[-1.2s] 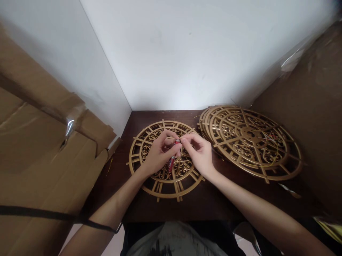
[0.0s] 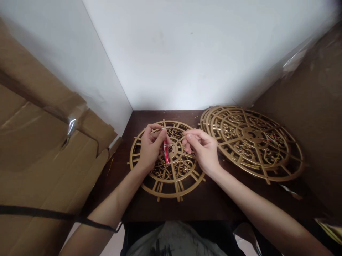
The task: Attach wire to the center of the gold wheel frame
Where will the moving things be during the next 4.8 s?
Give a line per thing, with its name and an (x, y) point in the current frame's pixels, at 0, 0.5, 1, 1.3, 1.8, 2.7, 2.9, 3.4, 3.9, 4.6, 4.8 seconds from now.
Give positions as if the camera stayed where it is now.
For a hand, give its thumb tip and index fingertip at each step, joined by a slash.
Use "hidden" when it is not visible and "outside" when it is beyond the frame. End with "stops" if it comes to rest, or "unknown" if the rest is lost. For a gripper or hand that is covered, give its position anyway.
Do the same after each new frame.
red battery: (166, 151) (164, 147) (163, 146) (162, 145) (162, 145) (165, 148) (165, 149) (167, 150) (167, 151) (163, 146) (163, 146)
thin copper light wire: (175, 131) (169, 137) (168, 154) (168, 154) (168, 154) (168, 160) (168, 162) (166, 165) (166, 167) (167, 158) (167, 156)
left hand: (167, 131)/(162, 130) (161, 128)/(156, 129) (159, 126)/(153, 129) (159, 126)/(153, 129) (158, 126)/(152, 129) (165, 130)/(159, 131) (166, 131)/(160, 132) (170, 133)/(164, 134) (170, 133)/(165, 134) (161, 128)/(156, 130) (160, 128)/(155, 130)
right hand: (187, 136)/(184, 134) (179, 143)/(177, 139) (170, 154)/(170, 155) (170, 155)/(170, 155) (170, 156)/(171, 157) (172, 164)/(165, 162) (172, 164)/(164, 163) (171, 166)/(163, 168) (171, 168)/(163, 170) (169, 160)/(171, 160) (170, 158)/(172, 160)

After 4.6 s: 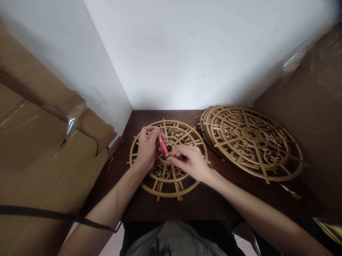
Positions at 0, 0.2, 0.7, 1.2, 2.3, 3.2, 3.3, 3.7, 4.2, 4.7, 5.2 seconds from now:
left hand: (161, 128)/(156, 130) (160, 127)/(155, 130) (158, 127)/(155, 130) (159, 128)/(155, 131) (159, 129)/(152, 132) (164, 131)/(157, 132) (165, 131)/(158, 133) (166, 131)/(160, 133) (167, 132)/(161, 134) (164, 129)/(159, 132) (162, 129)/(156, 131)
right hand: (169, 159)/(171, 160) (170, 157)/(171, 160) (171, 156)/(171, 159) (173, 155)/(174, 160) (176, 156)/(182, 163) (174, 161)/(166, 160) (174, 161)/(165, 162) (173, 162)/(166, 165) (176, 162)/(168, 165) (171, 161)/(169, 154) (171, 158)/(172, 162)

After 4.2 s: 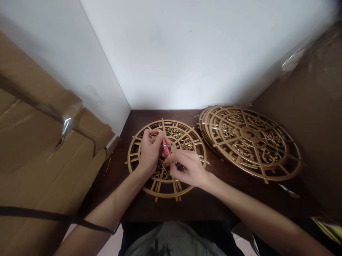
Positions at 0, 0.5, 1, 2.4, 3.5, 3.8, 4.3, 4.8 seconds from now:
right hand: (175, 163)/(166, 166) (170, 161)/(167, 155) (170, 159)/(170, 162) (169, 161)/(173, 168) (170, 160)/(178, 171) stops

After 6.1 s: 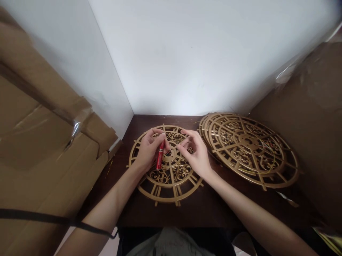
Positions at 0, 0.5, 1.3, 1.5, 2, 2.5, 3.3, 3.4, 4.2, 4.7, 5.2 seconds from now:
red battery: (160, 156) (156, 160) (156, 162) (156, 158) (154, 154) (153, 152) (148, 147) (148, 146) (148, 146) (144, 140) (142, 140)
thin copper light wire: (172, 144) (176, 141) (170, 145) (167, 147) (166, 148) (166, 145) (155, 141) (155, 141) (156, 142) (155, 141) (153, 144)
left hand: (166, 135)/(163, 135) (171, 138)/(171, 135) (169, 137)/(168, 136) (166, 135)/(164, 133) (161, 133)/(160, 131) (158, 132)/(155, 129) (148, 130)/(145, 128) (148, 130)/(145, 129) (146, 129)/(145, 125) (143, 129)/(141, 130) (137, 126)/(130, 125)
right hand: (179, 146)/(181, 132) (180, 145)/(178, 142) (175, 151)/(171, 147) (171, 159)/(169, 157) (173, 155)/(172, 157) (175, 152)/(173, 154) (169, 166)/(167, 166) (168, 166)/(168, 166) (166, 168)/(167, 164) (160, 165)/(164, 160) (160, 163)/(159, 152)

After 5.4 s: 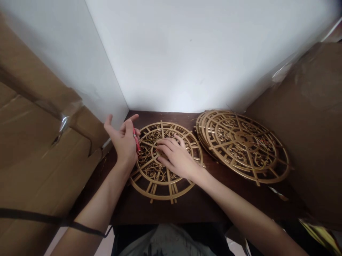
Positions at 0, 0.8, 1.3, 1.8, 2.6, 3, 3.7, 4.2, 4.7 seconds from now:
red battery: (137, 142) (105, 122) (128, 127) (154, 144) (159, 139) (162, 144) stops
thin copper light wire: (150, 141) (144, 140) (150, 133) (162, 140) (173, 141) stops
left hand: (133, 120)/(116, 114) (108, 125)/(86, 121) (131, 127)/(122, 125) (156, 127)/(156, 121) (170, 141)/(168, 132) (174, 149)/(173, 141) (174, 143)/(172, 145) (174, 144)/(172, 146) (173, 142)/(170, 145)
right hand: (160, 157)/(157, 150) (166, 149)/(161, 151) (164, 154)/(160, 156) (166, 150)/(163, 154) (174, 142)/(175, 140) (174, 143)/(176, 140) (174, 143)/(172, 142) (175, 140)/(174, 141) (177, 138)/(178, 140)

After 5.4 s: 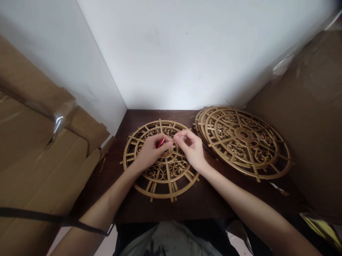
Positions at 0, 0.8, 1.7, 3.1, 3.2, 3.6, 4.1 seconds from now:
left hand: (173, 143)/(172, 146) (170, 138)/(168, 136) (173, 145)/(169, 133) (171, 144)/(169, 134) (171, 144)/(169, 134) (169, 138)/(173, 135) (170, 140)/(173, 136)
right hand: (175, 138)/(176, 139) (172, 140)/(172, 141) (169, 144)/(168, 144) (171, 140)/(171, 139) stops

